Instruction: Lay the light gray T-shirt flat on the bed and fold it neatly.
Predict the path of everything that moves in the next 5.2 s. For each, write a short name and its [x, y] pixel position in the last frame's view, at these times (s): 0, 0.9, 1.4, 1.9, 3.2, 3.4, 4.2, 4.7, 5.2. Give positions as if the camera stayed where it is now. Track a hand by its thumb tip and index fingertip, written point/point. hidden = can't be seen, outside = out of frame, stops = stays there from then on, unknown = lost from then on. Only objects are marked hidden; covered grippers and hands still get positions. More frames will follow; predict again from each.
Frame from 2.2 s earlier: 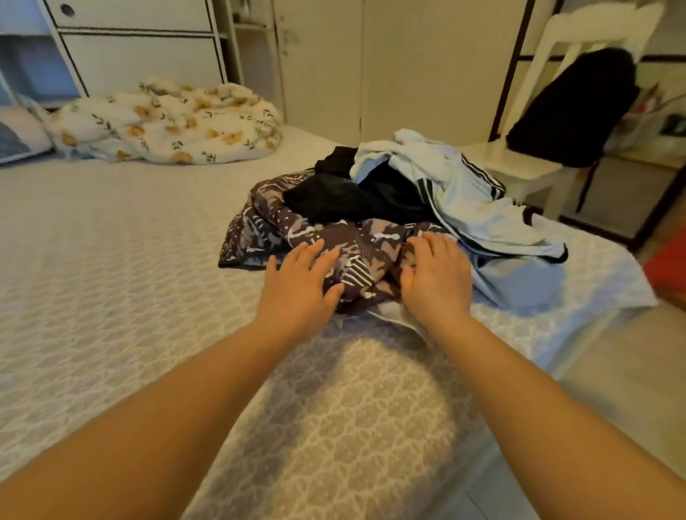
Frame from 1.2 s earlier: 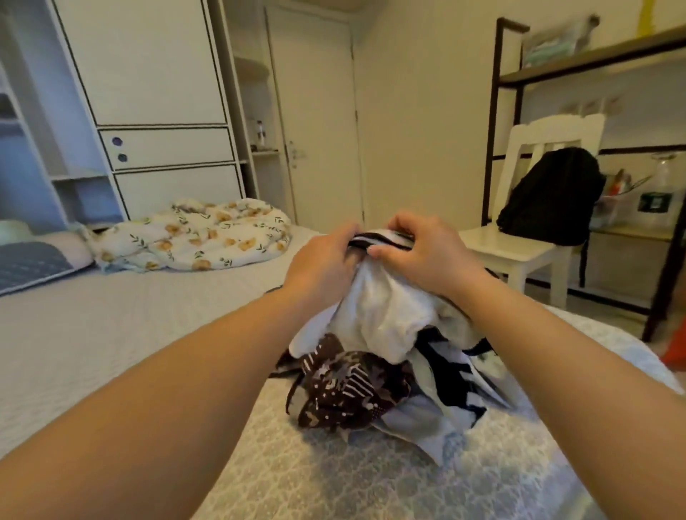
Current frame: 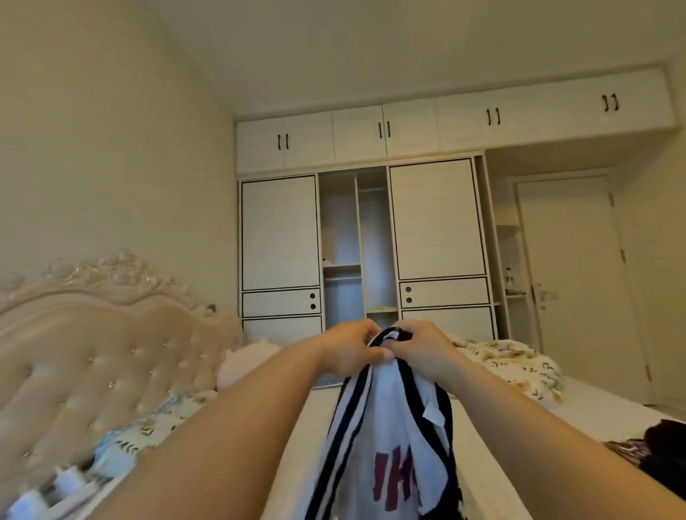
light gray T-shirt with red lettering: [386, 450] [368, 481] [371, 433] [395, 397] [379, 421] [391, 441] [423, 469] [393, 468] outside
left hand: [392, 352]/[382, 348] [261, 345]/[266, 357] [262, 304]/[276, 305] [284, 286]/[297, 288] [251, 341]/[251, 338] [239, 311]/[235, 301] [342, 306]/[249, 221] [359, 371]/[327, 324] [375, 488]/[361, 473]
right hand: [378, 349]/[382, 352] [445, 351]/[432, 356] [453, 295]/[434, 326] [458, 257]/[461, 274] [499, 320]/[490, 328] [517, 287]/[511, 298] [452, 289]/[533, 190] [418, 372]/[439, 325] [410, 485]/[419, 472]

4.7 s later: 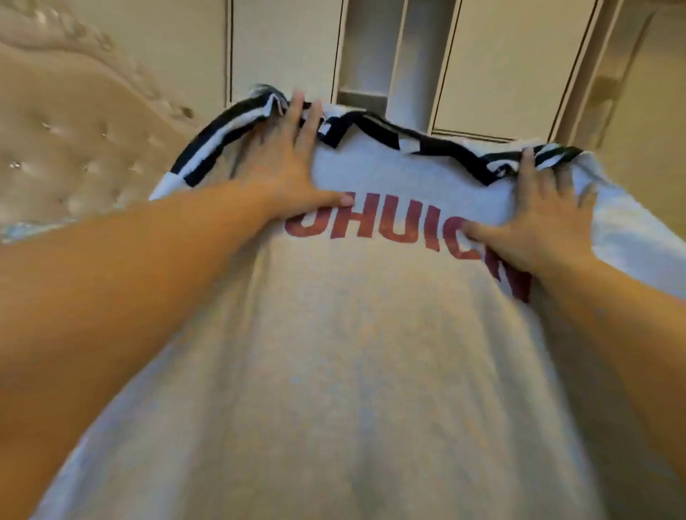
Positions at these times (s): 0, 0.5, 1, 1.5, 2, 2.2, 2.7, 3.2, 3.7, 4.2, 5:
light gray T-shirt with red lettering: [375, 354] [356, 394] [364, 417] [359, 446] [343, 437] [338, 444] [348, 447] [351, 441] [370, 447] [377, 454] [375, 466]
left hand: [354, 197]/[312, 95] [344, 346]/[332, 326] [333, 464]/[323, 418] outside/[185, 486] [124, 509]/[167, 454] outside/[142, 487] outside/[226, 487] outside/[433, 493] outside outside outside
right hand: [460, 222]/[533, 143] [385, 351]/[399, 340] [419, 471]/[423, 437] outside/[421, 519] [379, 515]/[363, 507] outside outside outside outside outside outside

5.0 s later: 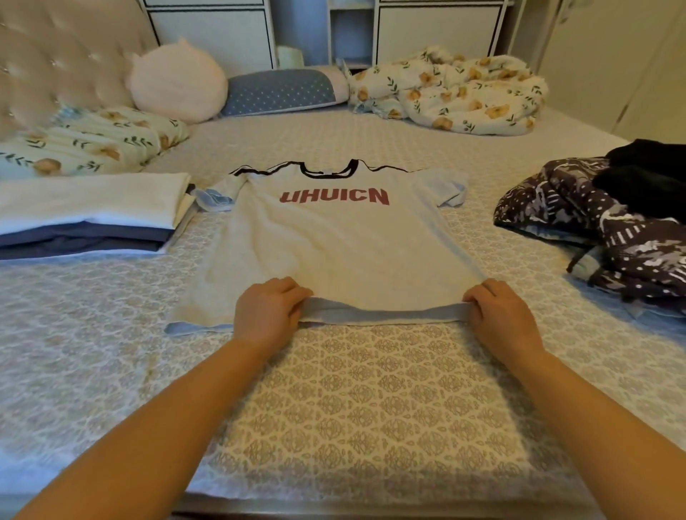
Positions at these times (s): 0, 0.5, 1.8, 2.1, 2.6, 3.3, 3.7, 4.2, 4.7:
light gray T-shirt with red lettering: [334, 241] [331, 245] [320, 247] [329, 262] [337, 254] [331, 230] [328, 244] [329, 236] [331, 229]
left hand: [301, 300]/[310, 293] [219, 304]/[207, 289] [323, 319]/[342, 295] [360, 347]/[352, 330] [406, 230]/[395, 213] [421, 202]/[404, 188] [463, 226]/[468, 225] [400, 187]/[385, 176] [376, 190]/[379, 192]
right hand: [478, 307]/[470, 304] [344, 320]/[333, 296] [469, 316]/[454, 294] [483, 326]/[484, 334] [461, 198]/[463, 214] [477, 189]/[489, 188] [455, 196]/[455, 180] [424, 217]/[424, 187] [428, 225]/[429, 219]

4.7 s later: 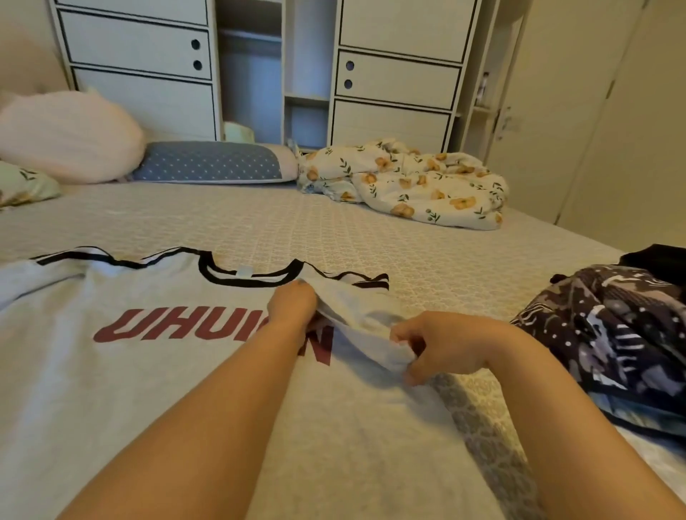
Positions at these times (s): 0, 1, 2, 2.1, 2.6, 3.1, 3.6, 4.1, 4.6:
light gray T-shirt with red lettering: [204, 375] [175, 398] outside outside outside [137, 473] [132, 461] [174, 412] [162, 406]
left hand: [308, 295]/[315, 298] [165, 296]/[153, 267] outside outside outside [201, 343]/[213, 323] [121, 325]/[125, 293] [173, 319]/[148, 274] [175, 318]/[157, 329]
right hand: [400, 379]/[402, 366] [272, 323]/[292, 297] outside outside outside [266, 387]/[286, 372] [237, 343]/[254, 331] [228, 306]/[241, 277] [226, 333]/[242, 308]

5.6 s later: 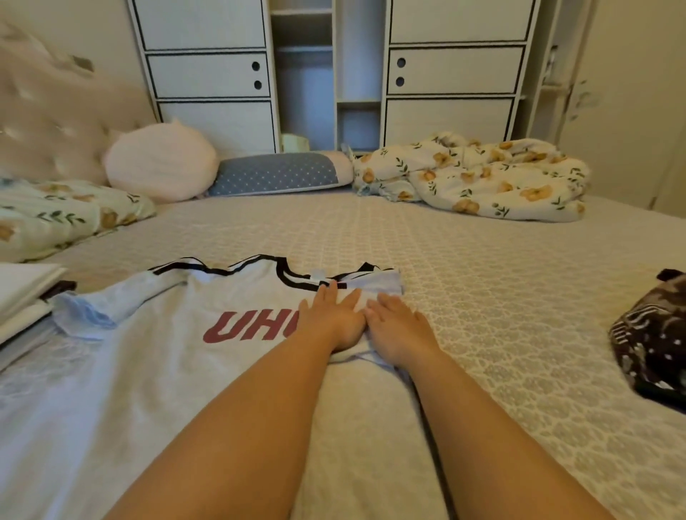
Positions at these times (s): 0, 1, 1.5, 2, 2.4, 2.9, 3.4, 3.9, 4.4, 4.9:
light gray T-shirt with red lettering: [230, 370] outside outside outside outside [204, 466] [224, 395] [236, 393] [254, 375] [268, 380]
left hand: [361, 307]/[357, 286] outside unknown

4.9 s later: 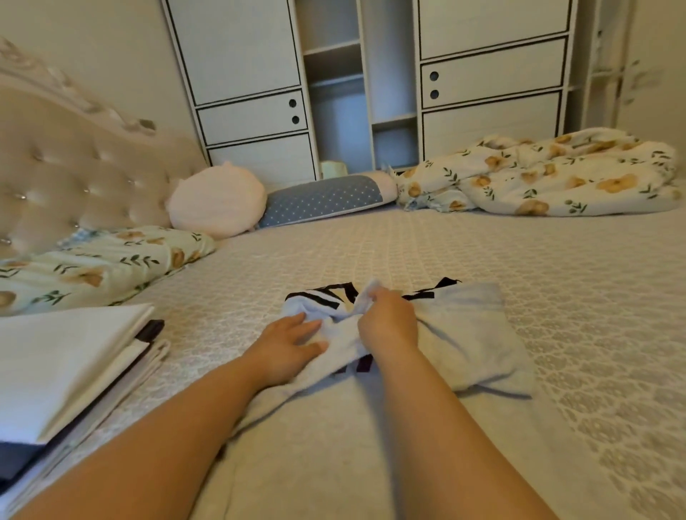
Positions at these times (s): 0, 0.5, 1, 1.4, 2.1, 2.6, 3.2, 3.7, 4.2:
light gray T-shirt with red lettering: [359, 418] [391, 416] [364, 432] [367, 435] outside outside outside hidden hidden
left hand: [322, 340]/[319, 319] [356, 327]/[342, 303] [293, 338]/[297, 338] [290, 371]/[291, 346] outside unknown
right hand: [368, 313]/[370, 296] [389, 333]/[392, 316] [302, 320]/[298, 300] [311, 349]/[325, 327] unknown

